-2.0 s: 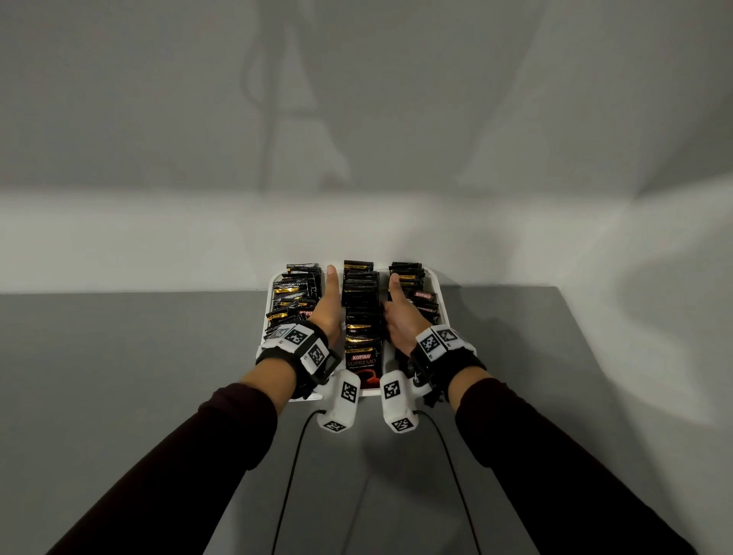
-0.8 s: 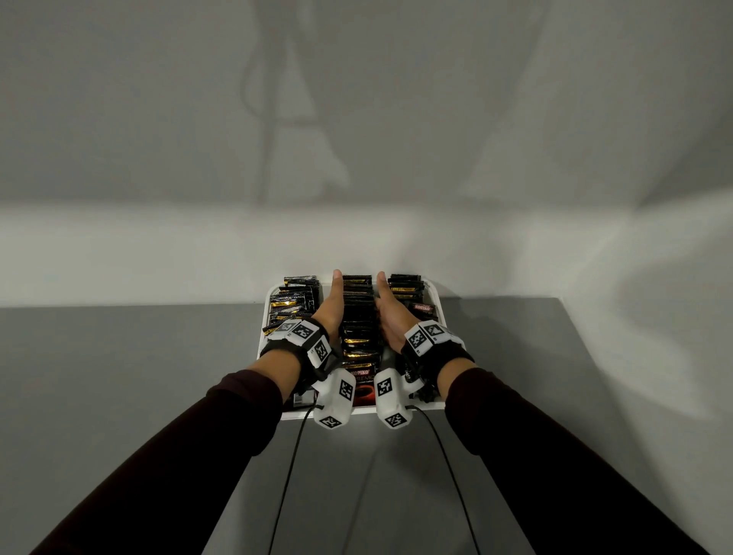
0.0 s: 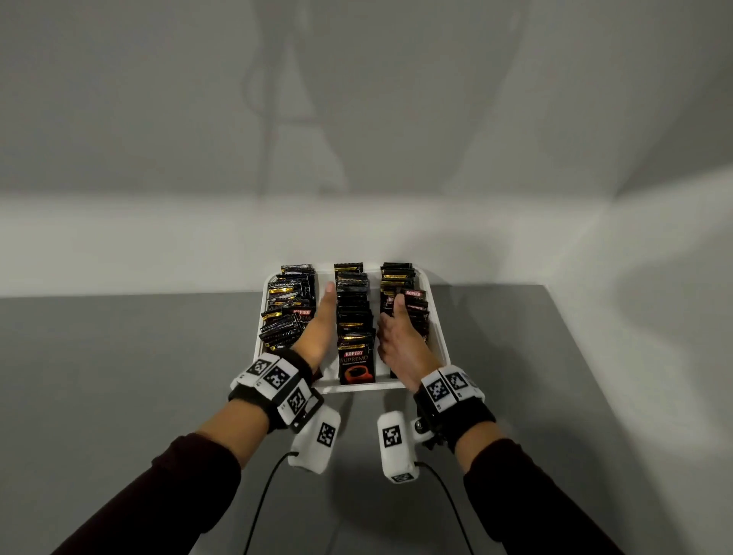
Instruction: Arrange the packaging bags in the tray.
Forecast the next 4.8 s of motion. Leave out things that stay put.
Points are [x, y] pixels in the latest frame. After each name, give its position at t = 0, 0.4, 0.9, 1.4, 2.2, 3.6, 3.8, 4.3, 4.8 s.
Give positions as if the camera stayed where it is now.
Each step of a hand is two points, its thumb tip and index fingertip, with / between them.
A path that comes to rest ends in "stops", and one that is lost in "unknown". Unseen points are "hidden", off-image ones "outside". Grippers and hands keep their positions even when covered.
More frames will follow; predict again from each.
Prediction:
black coffee sachet: hidden hidden hidden hidden hidden [298, 362] [311, 335] [321, 335] [289, 356]
left hand: [331, 283]/[344, 288] [333, 297]/[366, 307] [333, 299]/[370, 308] [262, 305]/[294, 310] [258, 325]/[295, 336] [273, 357]/[284, 345] [273, 354]/[283, 344] [261, 341]/[268, 324] [249, 349]/[255, 350]
right hand: [399, 298]/[362, 302] [385, 307]/[348, 317] [379, 304]/[346, 315] [382, 304]/[361, 311] [299, 339]/[302, 330] [299, 343]/[312, 349] [327, 336]/[323, 311] [330, 328]/[328, 318] [296, 350]/[291, 333]

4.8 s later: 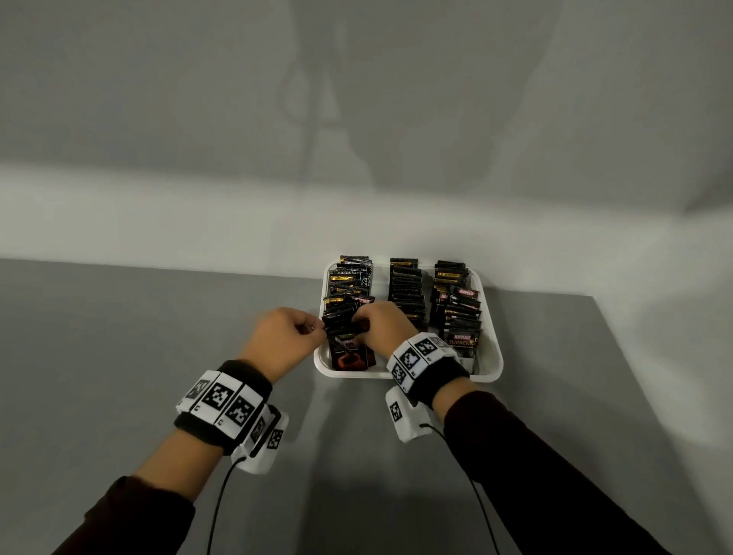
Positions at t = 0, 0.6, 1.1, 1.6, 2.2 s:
bunch of black coffee sachets: [341, 318] [341, 318] [351, 338] [358, 329] [359, 318]
left hand: [320, 328]/[325, 330] [364, 310]/[361, 300] [345, 357]/[345, 331] [355, 337]/[345, 317] [353, 338]/[353, 330]
right hand: [357, 334]/[351, 318] [402, 328]/[394, 329] [378, 329]/[357, 338] [364, 338]/[363, 333] [362, 334]/[358, 329]

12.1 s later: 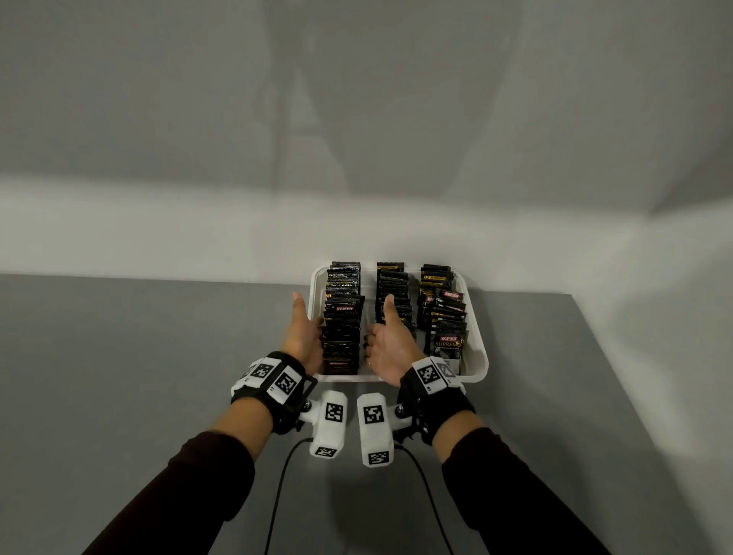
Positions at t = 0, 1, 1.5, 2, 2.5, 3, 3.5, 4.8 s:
black coffee sachet: hidden [340, 363] [447, 329] [455, 355] [495, 327] [526, 332] [522, 342] [521, 343]
left hand: [299, 292]/[350, 320] [334, 348]/[336, 342] [334, 346]/[337, 340] [331, 345]/[332, 339] [422, 353]/[429, 346] [449, 347]/[455, 321] [450, 344]/[461, 328] [450, 344]/[474, 311]
right hand: [384, 289]/[367, 326] [351, 360]/[346, 360] [468, 336]/[471, 310] [459, 336]/[452, 334] [518, 318]/[505, 312] [547, 330]/[544, 331] [541, 340]/[534, 336] [539, 335]/[532, 331]

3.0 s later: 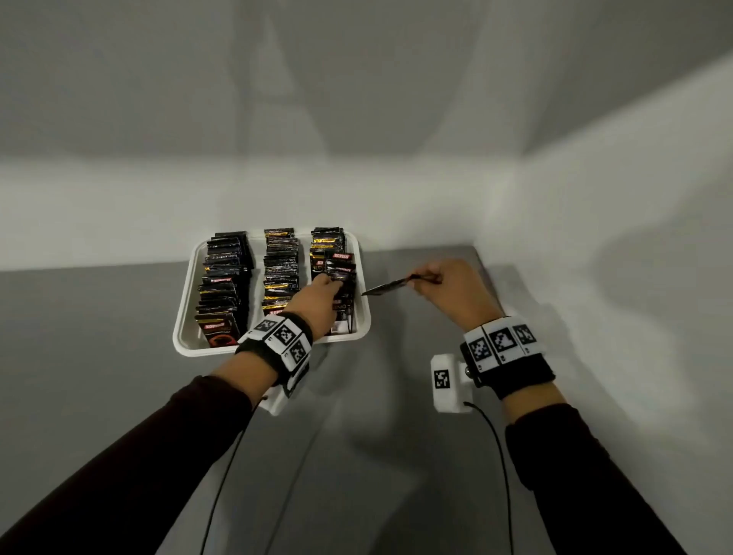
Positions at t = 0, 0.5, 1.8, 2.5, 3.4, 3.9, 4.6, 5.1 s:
left hand: [332, 309]/[341, 282] [332, 306]/[347, 289] [329, 305]/[355, 270] [307, 306]/[314, 270] [323, 317]/[325, 310] [320, 311]/[322, 295] [327, 282]/[338, 282] [321, 261]/[335, 271]
right hand: [411, 281]/[408, 282] [410, 291]/[406, 288] [405, 287]/[402, 283] [343, 283]/[343, 269] [365, 259]/[324, 284] [358, 257]/[321, 273] [352, 248]/[319, 265] [348, 237]/[318, 257]

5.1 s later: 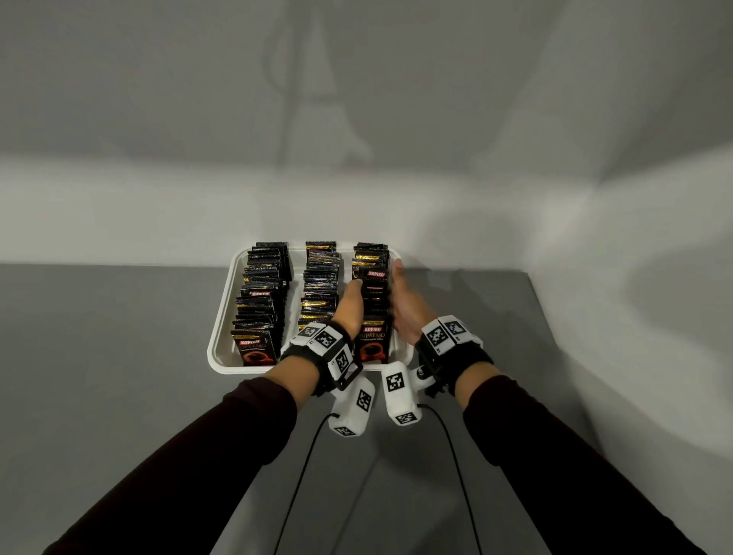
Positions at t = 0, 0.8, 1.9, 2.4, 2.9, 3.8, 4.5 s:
left hand: [364, 281]/[379, 294] [364, 253]/[387, 274] [362, 238]/[386, 263] [360, 241]/[385, 266] [361, 251]/[394, 277] [369, 296]/[378, 291] [367, 294]/[387, 313]
right hand: [395, 260]/[360, 277] [396, 246]/[364, 270] [399, 230]/[363, 258] [396, 232]/[362, 257] [403, 255]/[362, 273] [404, 291]/[362, 301] [398, 288]/[361, 309]

